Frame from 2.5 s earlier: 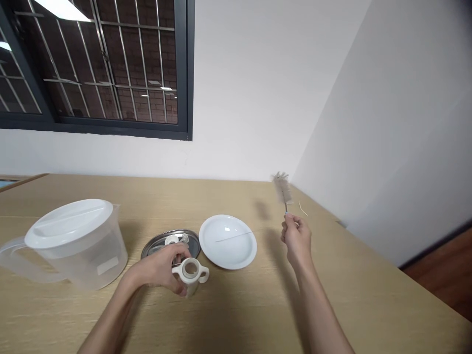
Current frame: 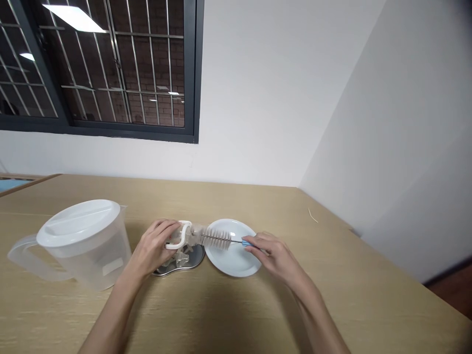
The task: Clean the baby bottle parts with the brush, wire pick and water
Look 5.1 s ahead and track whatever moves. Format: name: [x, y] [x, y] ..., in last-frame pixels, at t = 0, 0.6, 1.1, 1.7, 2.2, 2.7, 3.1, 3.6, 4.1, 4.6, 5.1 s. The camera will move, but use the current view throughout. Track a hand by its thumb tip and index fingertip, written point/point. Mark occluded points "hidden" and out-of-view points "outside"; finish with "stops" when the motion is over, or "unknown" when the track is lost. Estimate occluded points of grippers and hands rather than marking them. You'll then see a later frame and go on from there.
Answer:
bottle brush with blue handle: [229, 240] [227, 242] [234, 247] [230, 247] [228, 243] [231, 249] [232, 248] [230, 243] [231, 247] [234, 251] [226, 242]
right hand: [248, 247]/[240, 241] [243, 251]/[238, 247] [248, 252]/[254, 270] [242, 254]/[255, 272] [244, 247]/[240, 244] [244, 253]/[254, 269] [245, 251]/[251, 266] [244, 247]/[241, 244] [243, 252]/[248, 265] [244, 256]/[260, 274] [241, 249]/[236, 244]

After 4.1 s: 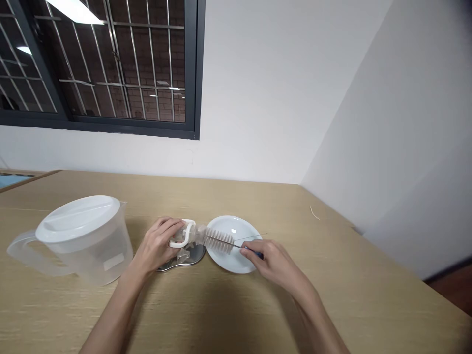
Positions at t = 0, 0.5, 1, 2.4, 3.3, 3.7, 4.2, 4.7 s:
bottle brush with blue handle: [232, 244] [235, 248] [227, 239] [233, 233] [232, 232] [230, 236] [231, 237] [230, 245]
left hand: [180, 237]/[187, 224] [180, 237]/[190, 225] [174, 238]/[180, 224] [175, 234]/[180, 219] [173, 233]/[177, 217] [178, 234]/[182, 221] [177, 233]/[183, 220] [181, 238]/[191, 227]
right hand: [244, 249]/[249, 262] [245, 253]/[261, 270] [242, 246]/[237, 241] [250, 244]/[248, 236] [255, 240]/[246, 232] [253, 245]/[242, 237] [253, 249]/[242, 240] [251, 251]/[240, 252]

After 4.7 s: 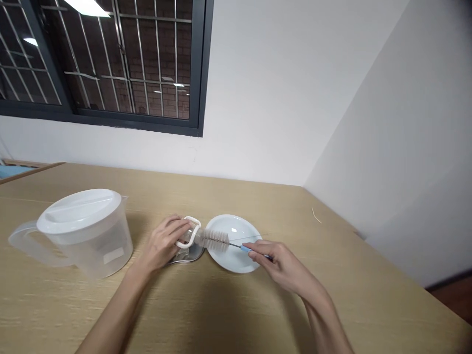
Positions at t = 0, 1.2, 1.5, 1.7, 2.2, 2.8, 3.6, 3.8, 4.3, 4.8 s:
clear baby bottle with white handles: [184, 232] [184, 232] [186, 236] [186, 232] [184, 230] [183, 231] [179, 227] [180, 228] [178, 227] [177, 224]
bottle brush with blue handle: [231, 244] [233, 238] [235, 245] [237, 241] [235, 234] [234, 239] [231, 231] [232, 233] [234, 232] [236, 234]
left hand: [181, 234]/[192, 224] [185, 237]/[188, 223] [183, 238]/[194, 225] [181, 236]/[192, 223] [188, 237]/[187, 223] [186, 238]/[189, 222] [183, 233]/[185, 217] stops
right hand: [251, 251]/[241, 251] [253, 244]/[246, 250] [256, 246]/[261, 265] [257, 245]/[266, 263] [257, 243]/[247, 243] [253, 245]/[246, 249] [250, 239]/[246, 235] [250, 241]/[246, 237] [250, 243]/[252, 245] [253, 244]/[253, 250]

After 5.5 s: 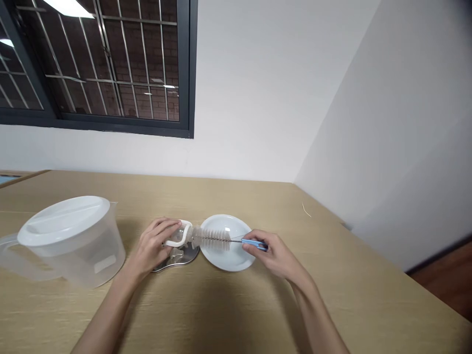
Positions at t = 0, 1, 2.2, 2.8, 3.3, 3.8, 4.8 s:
left hand: [166, 239]/[184, 224] [172, 238]/[188, 224] [178, 242]/[187, 228] [170, 243]/[188, 227] [178, 245]/[186, 229] stops
right hand: [245, 243]/[243, 245] [245, 243]/[244, 247] [243, 246]/[240, 251] [241, 245]/[243, 260] [246, 246]/[239, 250] [244, 245]/[246, 259] [249, 249]/[244, 257]

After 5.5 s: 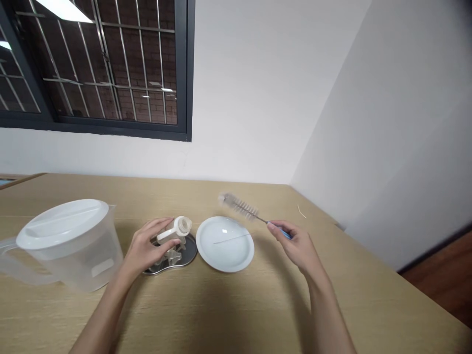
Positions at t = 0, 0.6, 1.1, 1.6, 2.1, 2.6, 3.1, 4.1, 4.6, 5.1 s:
clear baby bottle with white handles: [173, 232] [178, 240] [189, 247] [188, 280] [184, 250] [212, 237] [215, 223] [188, 239] [186, 291] [189, 294]
bottle brush with blue handle: [257, 217] [257, 236] [258, 247] stops
left hand: [177, 239]/[175, 220] [183, 243]/[175, 215] [193, 254]/[190, 222] [194, 291]/[187, 254] [189, 254]/[179, 234] [218, 248]/[227, 231] [215, 241]/[230, 241] [196, 237]/[184, 214] [192, 298]/[177, 266] [167, 280]/[164, 265]
right hand: [270, 225]/[267, 225] [266, 243]/[270, 248] [270, 237]/[270, 247] [280, 223]/[274, 229] stops

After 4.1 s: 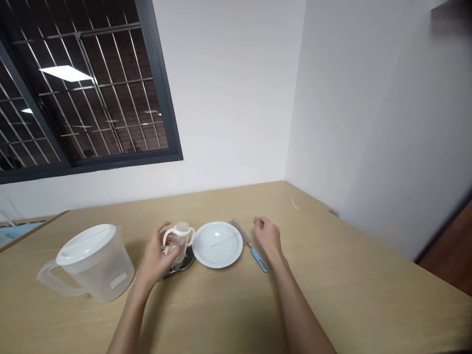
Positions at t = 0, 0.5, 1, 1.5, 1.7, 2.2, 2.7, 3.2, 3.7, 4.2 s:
clear baby bottle with white handles: [178, 244] [184, 288] stops
bottle straw with round top and weighted ball: [180, 251] [180, 251] [180, 251] [180, 251] [180, 251] [180, 251] [180, 249] [161, 241] [167, 254] [177, 261]
left hand: [180, 240]/[170, 224] [184, 289]/[172, 267] [161, 276]/[160, 267] [158, 220]/[163, 230] [155, 227]/[160, 232] [181, 247]/[179, 242] [180, 249]/[180, 245] [163, 237]/[157, 235] [160, 249]/[156, 240] [171, 255]/[169, 245]
right hand: [257, 218]/[254, 226] [255, 219]/[253, 227] [257, 218]/[255, 224] [252, 216]/[252, 228] [251, 217]/[250, 219] [246, 219]/[247, 218] stops

